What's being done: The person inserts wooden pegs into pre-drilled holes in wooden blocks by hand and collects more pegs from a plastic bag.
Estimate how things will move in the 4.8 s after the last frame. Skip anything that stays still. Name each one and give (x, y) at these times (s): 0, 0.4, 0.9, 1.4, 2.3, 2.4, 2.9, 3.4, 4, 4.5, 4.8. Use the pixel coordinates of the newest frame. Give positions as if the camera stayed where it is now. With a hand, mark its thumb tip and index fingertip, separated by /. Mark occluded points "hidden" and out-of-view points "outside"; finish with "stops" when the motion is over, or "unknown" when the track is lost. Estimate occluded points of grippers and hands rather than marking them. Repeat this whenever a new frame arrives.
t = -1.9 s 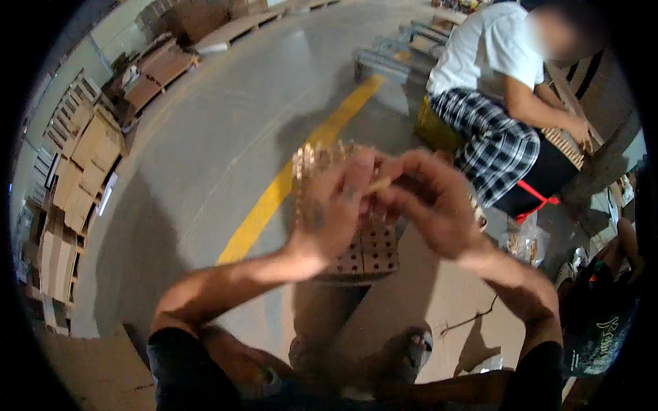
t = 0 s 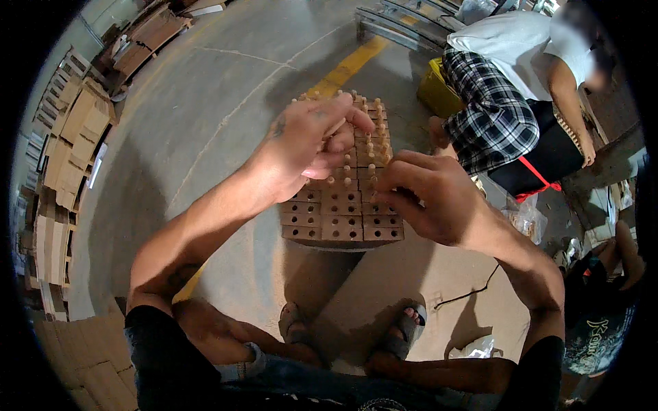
bunch of wooden pegs: (334, 129) (317, 102) (247, 81) hidden hidden hidden hidden hidden hidden hidden hidden
wooden peg: (374, 197) (329, 160) (278, 121) hidden hidden hidden hidden hidden hidden hidden hidden
wooden peg: hidden hidden hidden hidden hidden hidden (218, 121) (224, 160) hidden hidden hidden
left hand: (345, 95)/(367, 129) (325, 64)/(349, 100) (244, 40)/(278, 61) (225, 40)/(250, 56) (213, 39)/(257, 58) (217, 39)/(259, 61) (203, 26)/(251, 51) (222, 45)/(266, 69) (212, 69)/(259, 84) (208, 79)/(275, 93) (241, 60)/(294, 92)
right hand: (388, 198)/(393, 192) (374, 169)/(369, 156) (273, 87)/(277, 90) (258, 110)/(262, 101) (234, 88)/(231, 77) (234, 90)/(232, 77) (233, 108)/(236, 100) (233, 158)/(237, 149) (231, 148)/(236, 126) (239, 165)/(238, 141) (305, 122)/(301, 114)

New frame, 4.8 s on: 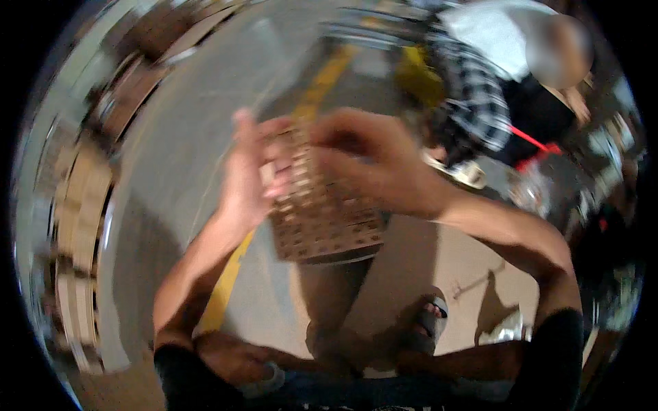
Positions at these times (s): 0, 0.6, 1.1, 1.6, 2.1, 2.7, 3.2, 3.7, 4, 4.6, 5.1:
left hand: (242, 115)/(294, 131) (220, 120)/(277, 125) (216, 113)/(288, 108) (229, 110)/(257, 113) (252, 129)/(259, 122) (288, 135)/(278, 117) (280, 154)/(265, 130) (277, 156)/(262, 133) (277, 157)/(262, 135) (295, 159)/(283, 133) (268, 99)/(302, 108)
right hand: (316, 160)/(310, 152) (359, 107)/(348, 89) (279, 180)/(265, 153) (303, 211)/(298, 197) (314, 238)/(298, 221) (373, 213)/(359, 189) (533, 205)/(531, 203) (517, 208)/(520, 199) (517, 215)/(519, 206) (536, 220)/(538, 223) (483, 125)/(472, 118)

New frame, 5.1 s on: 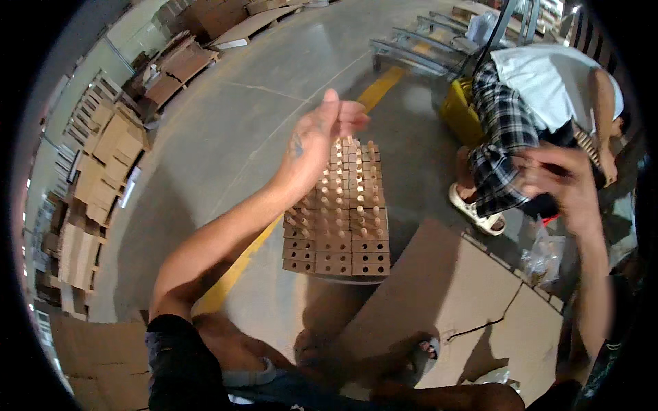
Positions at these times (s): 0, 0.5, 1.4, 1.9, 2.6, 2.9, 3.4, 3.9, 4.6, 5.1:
bunch of wooden pegs: hidden (321, 194) (291, 186) (278, 183) (278, 187) (285, 180) (294, 170) (302, 162) (295, 206) (277, 178)
wooden peg: hidden hidden hidden (302, 149) (311, 147) (312, 126) (324, 129) (315, 125) (308, 183) (304, 236)
left hand: (331, 94)/(363, 111) (308, 137)/(342, 163) (288, 138)/(304, 154) (294, 154)/(318, 162) (295, 153)/(323, 159) (305, 133)/(325, 145) (319, 131)/(336, 144) (312, 131)/(330, 140) (302, 162)/(322, 187) (272, 132)/(301, 161)
right hand: (535, 176)/(526, 166) (331, 180)/(308, 166) (313, 216)/(311, 209) (322, 225)/(308, 216) (312, 244)/(299, 232) (326, 246)/(298, 228) (338, 248)/(308, 225) (319, 242)/(307, 230) (320, 162)/(320, 148) (322, 223)/(312, 218)

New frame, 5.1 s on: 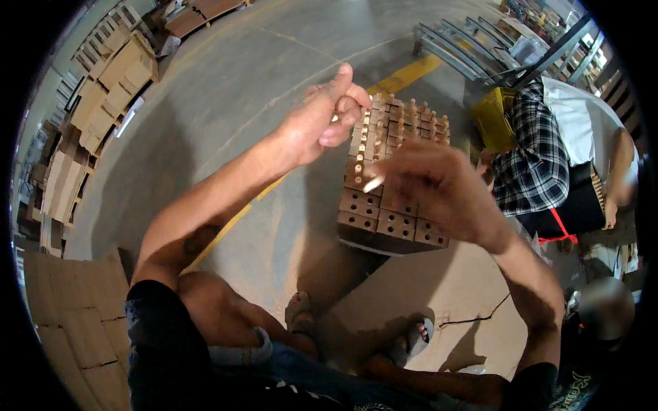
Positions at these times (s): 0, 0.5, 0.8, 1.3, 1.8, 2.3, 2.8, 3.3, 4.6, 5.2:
bunch of wooden pegs: (335, 118) (339, 114) (349, 114) (368, 120) hidden hidden hidden hidden hidden hidden
wooden peg: (373, 184) (365, 186) (360, 188) (353, 190) (353, 190) (353, 190) (353, 190) (353, 190) hidden hidden
left hand: (347, 69)/(367, 108) (333, 59)/(380, 102) (331, 49)/(395, 94) (357, 48)/(399, 80) (351, 46)/(396, 76) (361, 49)/(398, 81) (379, 49)/(416, 81) (401, 66)/(433, 92) (445, 185)/(451, 132) (361, 108)/(357, 96)
right hand: (398, 174)/(386, 167) (369, 191)/(368, 185) (350, 205)/(355, 198) (384, 135)/(386, 115) (390, 192)/(391, 181) (378, 204)/(384, 193) (395, 144)/(395, 127) (411, 173)/(409, 158) (538, 182)/(536, 169) (514, 284)/(515, 283)

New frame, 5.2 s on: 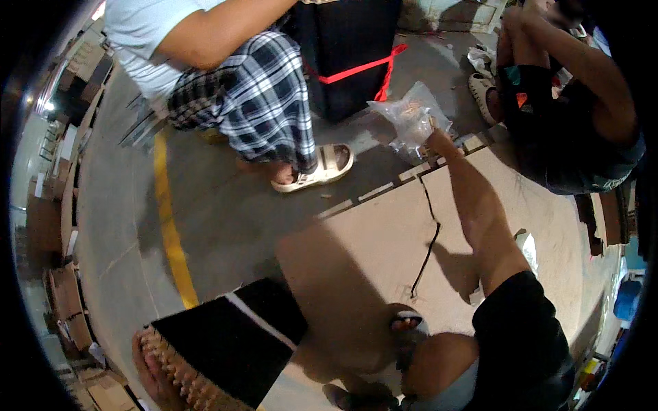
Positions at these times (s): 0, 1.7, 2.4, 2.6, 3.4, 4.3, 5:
bunch of wooden pegs: hidden hidden (244, 313) (224, 371) outside outside outside
right hand: (427, 137)/(427, 133) (407, 132)/(411, 136) (131, 212)/(145, 228) unknown

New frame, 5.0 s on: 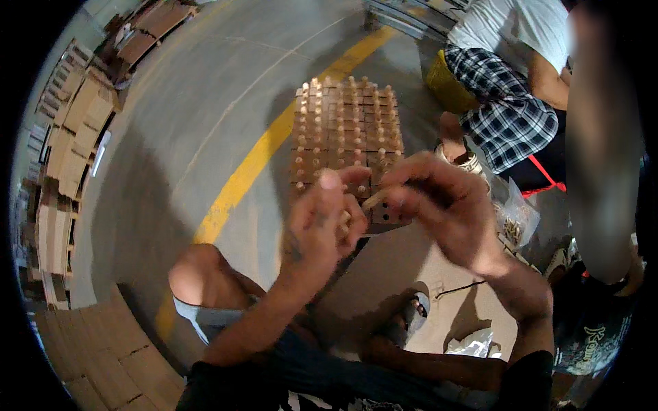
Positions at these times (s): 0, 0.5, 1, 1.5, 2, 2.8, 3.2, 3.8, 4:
bunch of wooden pegs: (343, 221) (309, 212) (336, 242) (380, 281) (380, 265) (361, 246) (353, 243) (341, 238) (363, 247)
wooden peg: (373, 200) (390, 187) (399, 195) hidden hidden hidden hidden hidden hidden
left hand: (324, 169)/(361, 174) (285, 162)/(346, 177) (318, 179)/(366, 183) (381, 233)/(389, 196) (369, 214)/(381, 195) (331, 184)/(384, 191) (360, 211)/(384, 197) (321, 179)/(367, 183) (332, 194)/(369, 179)
right hand: (390, 205)/(383, 187) (400, 200)/(399, 186) (416, 215)/(402, 197) (389, 266)/(384, 251) (399, 251)/(390, 229) (418, 237)/(416, 217) (409, 253)/(403, 227) (429, 228)/(423, 215) (405, 256)/(399, 231)

